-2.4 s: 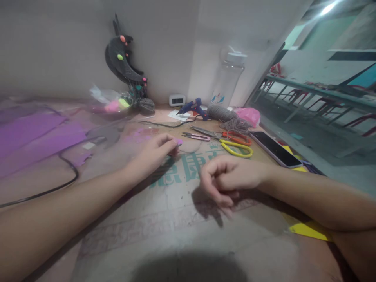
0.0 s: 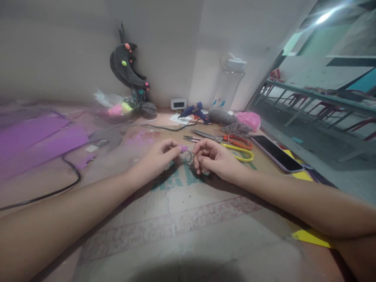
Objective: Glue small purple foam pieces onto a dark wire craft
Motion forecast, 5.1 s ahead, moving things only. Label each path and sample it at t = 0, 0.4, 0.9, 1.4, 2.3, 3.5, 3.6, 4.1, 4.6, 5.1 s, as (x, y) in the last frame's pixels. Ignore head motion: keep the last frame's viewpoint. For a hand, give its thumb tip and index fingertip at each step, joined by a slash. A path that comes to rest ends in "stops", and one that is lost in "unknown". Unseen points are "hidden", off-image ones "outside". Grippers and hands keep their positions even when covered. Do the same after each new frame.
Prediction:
small purple foam piece on dark wire: (184, 150) (189, 154) (191, 152) (190, 153) (187, 151) (187, 152) (187, 152) (182, 144) (180, 143) (179, 143)
blue hot glue gun: (193, 111) (193, 111) (193, 111) (193, 111) hidden (182, 104) (185, 100) (224, 126) (220, 137) (218, 138)
left hand: (184, 147)/(181, 155) (189, 152)/(186, 160) (190, 155)/(189, 163) (189, 155)/(185, 162) (185, 152)/(182, 159) (186, 152)/(182, 160) (185, 152)/(181, 160) (181, 145)/(177, 153) stops
right hand: (199, 163)/(196, 153) (196, 149)/(193, 153) (194, 152)/(197, 157) (198, 145)/(196, 152) unknown

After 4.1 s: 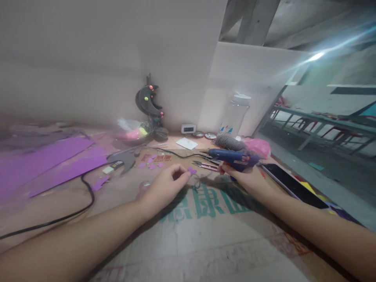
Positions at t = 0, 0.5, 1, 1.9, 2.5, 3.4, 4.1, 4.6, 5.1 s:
blue hot glue gun: (233, 157) (230, 169) (229, 171) (223, 178) stops
right hand: (220, 165)/(223, 167) (218, 177)/(219, 178) (220, 178)/(221, 177) (217, 184)/(221, 182) (215, 184)/(222, 183) stops

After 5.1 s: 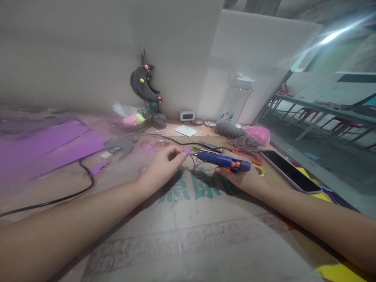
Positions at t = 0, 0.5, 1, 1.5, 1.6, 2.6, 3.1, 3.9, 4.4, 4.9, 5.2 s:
small purple foam piece on dark wire: (186, 152) (186, 152) (187, 152) (186, 151) (187, 151) (192, 157) (192, 156) (191, 155) (193, 159) (191, 155) (193, 157)
blue hot glue gun: (223, 161) (223, 161) (224, 161) (223, 160) (223, 154) (206, 119) (201, 124) stops
left hand: (188, 152)/(185, 159) (188, 152)/(185, 159) (188, 153)/(184, 159) (188, 153)/(185, 159) (188, 153)/(185, 159) (191, 158)/(188, 165) (191, 157)/(189, 163) (190, 156)/(188, 163) (192, 162)/(189, 168) (191, 156)/(187, 163) (192, 158)/(189, 164)
right hand: (216, 167)/(223, 169) (215, 166)/(223, 168) (216, 166)/(224, 168) (215, 165)/(223, 166) (216, 159)/(222, 162) (206, 124)/(207, 126) (208, 127)/(210, 124) (196, 167)/(196, 157) (202, 157)/(200, 158) (206, 154)/(208, 159) (198, 164)/(192, 163)

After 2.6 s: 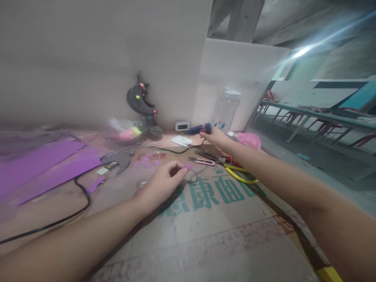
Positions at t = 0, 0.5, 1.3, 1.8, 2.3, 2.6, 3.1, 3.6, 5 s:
left hand: (188, 168)/(185, 176) (188, 167)/(186, 174) (187, 167)/(185, 174) (189, 173)/(187, 179) (188, 167)/(184, 174) (189, 169)/(187, 175) (192, 177)/(188, 181) (191, 173)/(188, 179) (190, 174)/(188, 179)
right hand: (200, 134)/(201, 135) (202, 136)/(204, 133) (193, 177)/(193, 167) (199, 167)/(197, 168) (202, 164)/(204, 168) (194, 174)/(190, 174) (196, 174)/(192, 179) (193, 175)/(194, 174) (192, 174)/(192, 172)

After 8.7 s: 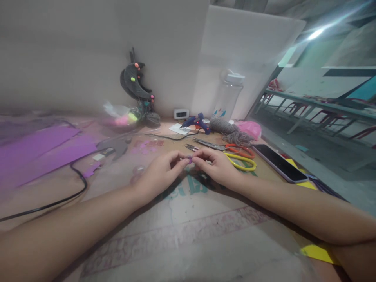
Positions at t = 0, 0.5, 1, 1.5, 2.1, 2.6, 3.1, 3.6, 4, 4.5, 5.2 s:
left hand: (189, 161)/(190, 164) (190, 164)/(189, 169) (188, 166)/(186, 172) (190, 164)/(185, 171) (190, 164)/(184, 171) (190, 164)/(185, 171) (190, 164)/(185, 171) (190, 165)/(185, 172) (189, 165)/(186, 172) (188, 168)/(184, 174) (189, 168)/(185, 175)
right hand: (193, 159)/(193, 163) (190, 164)/(191, 162) (196, 156)/(192, 161) (201, 149)/(195, 152) (199, 155)/(197, 150) (199, 156)/(195, 152) (196, 154)/(196, 159) (197, 153)/(197, 161) (192, 159)/(189, 158) (191, 163)/(191, 163) (192, 162)/(192, 165)

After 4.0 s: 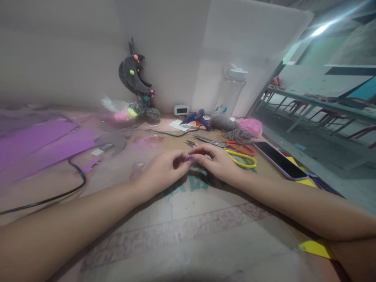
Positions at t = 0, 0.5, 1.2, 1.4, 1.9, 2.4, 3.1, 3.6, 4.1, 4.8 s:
left hand: (190, 162)/(187, 168) (188, 164)/(184, 171) (190, 165)/(185, 171) (190, 163)/(187, 169) (190, 158)/(187, 166) (191, 159)/(184, 171) (187, 162)/(184, 171) (188, 157)/(183, 168) (188, 153)/(185, 167) (189, 157)/(183, 165)
right hand: (193, 156)/(190, 155) (192, 160)/(192, 160) (193, 159)/(192, 161) (193, 157)/(192, 159) (193, 157)/(193, 161) (192, 161)/(192, 165) (195, 155)/(190, 153) (194, 153)/(196, 160) (195, 153)/(197, 159) (205, 143)/(204, 143)

